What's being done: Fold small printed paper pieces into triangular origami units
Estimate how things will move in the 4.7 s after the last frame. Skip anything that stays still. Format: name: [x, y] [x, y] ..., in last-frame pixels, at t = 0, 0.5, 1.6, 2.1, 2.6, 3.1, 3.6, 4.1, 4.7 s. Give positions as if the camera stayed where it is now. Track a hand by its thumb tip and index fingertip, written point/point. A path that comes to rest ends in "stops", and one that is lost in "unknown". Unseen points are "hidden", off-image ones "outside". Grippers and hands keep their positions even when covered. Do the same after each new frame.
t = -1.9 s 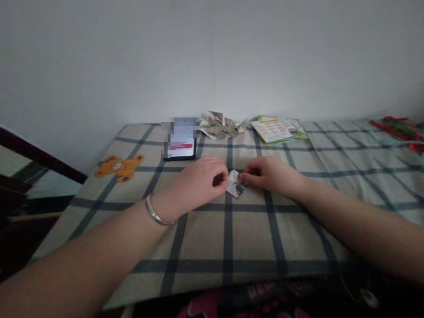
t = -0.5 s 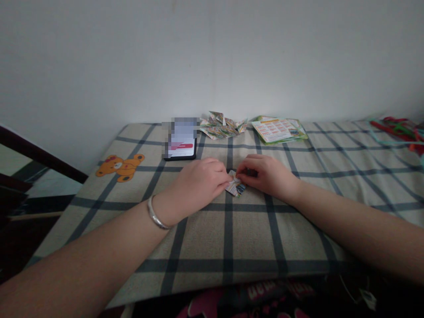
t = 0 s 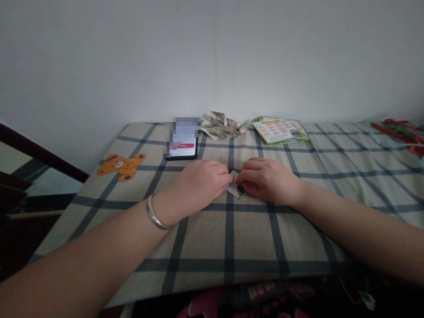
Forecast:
left hand: [228, 185]/[227, 185] [229, 185]/[231, 184] [225, 186]/[228, 188] [222, 185]/[226, 189] [223, 187]/[223, 191] [219, 184]/[226, 190] [223, 179]/[228, 179] [230, 184]/[235, 173] [234, 183]/[228, 180]
right hand: [243, 184]/[240, 185] [244, 183]/[241, 185] [253, 185]/[243, 187] [260, 180]/[254, 186] [257, 188]/[244, 190] [262, 190]/[247, 192] [259, 187]/[247, 189] [249, 185]/[248, 183] [249, 181]/[244, 179]

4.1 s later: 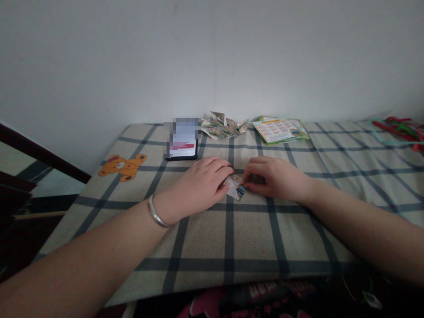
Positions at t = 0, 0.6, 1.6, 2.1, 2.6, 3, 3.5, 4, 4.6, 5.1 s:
small folded printed paper: [235, 187] [234, 191] [239, 177] [239, 179] [234, 186] [233, 184] [236, 186] [235, 182] [238, 178] [235, 177]
left hand: [229, 184]/[233, 173] [233, 183]/[226, 180] [231, 178]/[230, 177] [230, 177]/[231, 182] [227, 181]/[231, 184] [229, 184]/[229, 185] [232, 190]/[226, 189] [230, 189]/[226, 189] [225, 184]/[224, 189] [229, 181]/[226, 186]
right hand: [247, 185]/[246, 183] [248, 181]/[243, 179] [250, 178]/[246, 177] [254, 175]/[245, 174] [246, 192]/[237, 190] [244, 190]/[238, 187] [244, 190]/[243, 188] [244, 187]/[243, 186] [249, 184]/[247, 184] [242, 178]/[247, 180]

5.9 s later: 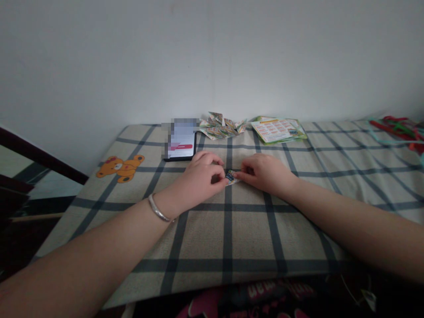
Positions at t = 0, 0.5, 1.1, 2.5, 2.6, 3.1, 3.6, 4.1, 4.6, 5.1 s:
left hand: [226, 180]/[221, 183] [229, 183]/[226, 181] [226, 183]/[225, 180] [228, 180]/[226, 181] [228, 181]/[226, 181] [226, 181]/[224, 181] [225, 181]/[226, 184] [223, 183]/[225, 185] [220, 182]/[224, 186] [219, 187]/[222, 187]
right hand: [235, 174]/[248, 177] [237, 176]/[243, 175] [236, 181]/[230, 176] [236, 174]/[237, 173] [236, 176]/[236, 176] [235, 183]/[234, 184] [237, 183]/[237, 184] [240, 183]/[238, 185] [246, 185]/[242, 186] [252, 183]/[247, 187]

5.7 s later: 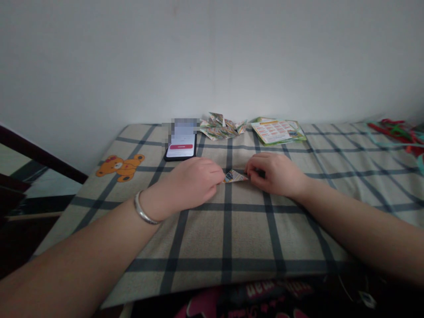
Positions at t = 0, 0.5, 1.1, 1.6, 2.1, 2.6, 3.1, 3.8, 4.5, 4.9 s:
small folded printed paper: [234, 177] [233, 177] [232, 174] [232, 174] [234, 175] [233, 173] [233, 173] [230, 169] [232, 169] [231, 172]
left hand: [216, 183]/[219, 185] [223, 182]/[224, 179] [224, 179]/[225, 177] [224, 174]/[226, 176] [228, 176]/[230, 178] [232, 174]/[231, 171] [227, 170]/[227, 169] [228, 174]/[228, 165] stops
right hand: [252, 174]/[250, 176] [238, 181]/[238, 175] [242, 179]/[237, 177] [241, 180]/[235, 177] [241, 180]/[235, 176] [240, 178]/[233, 173] [239, 180]/[232, 170] [235, 176]/[231, 166] stops

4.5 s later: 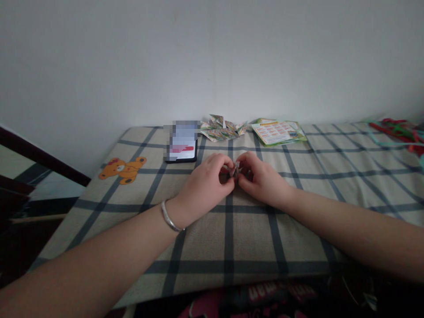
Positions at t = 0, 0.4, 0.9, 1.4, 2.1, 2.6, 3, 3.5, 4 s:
small folded printed paper: [235, 171] [234, 175] [233, 179] [232, 182] [232, 183] [233, 181] [234, 179] [234, 177] [236, 173]
left hand: [229, 177]/[232, 169] [230, 178]/[234, 169] [230, 180]/[233, 174] [228, 184]/[232, 180] [226, 185]/[232, 183] [229, 183]/[232, 176] [230, 184]/[230, 175] stops
right hand: [239, 178]/[236, 168] [241, 177]/[237, 170] [241, 177]/[235, 175] [239, 180]/[235, 178] [236, 182]/[235, 178] [234, 184]/[237, 176] [234, 185]/[238, 175] [238, 184]/[236, 178] [236, 180]/[236, 174]

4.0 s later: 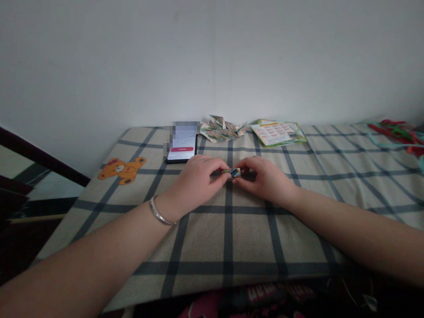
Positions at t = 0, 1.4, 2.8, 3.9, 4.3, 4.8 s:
right hand: [235, 181]/[235, 174] [237, 174]/[238, 177] [237, 177]/[243, 180] [239, 177]/[238, 177] [238, 179]/[237, 180] [238, 180]/[236, 181]

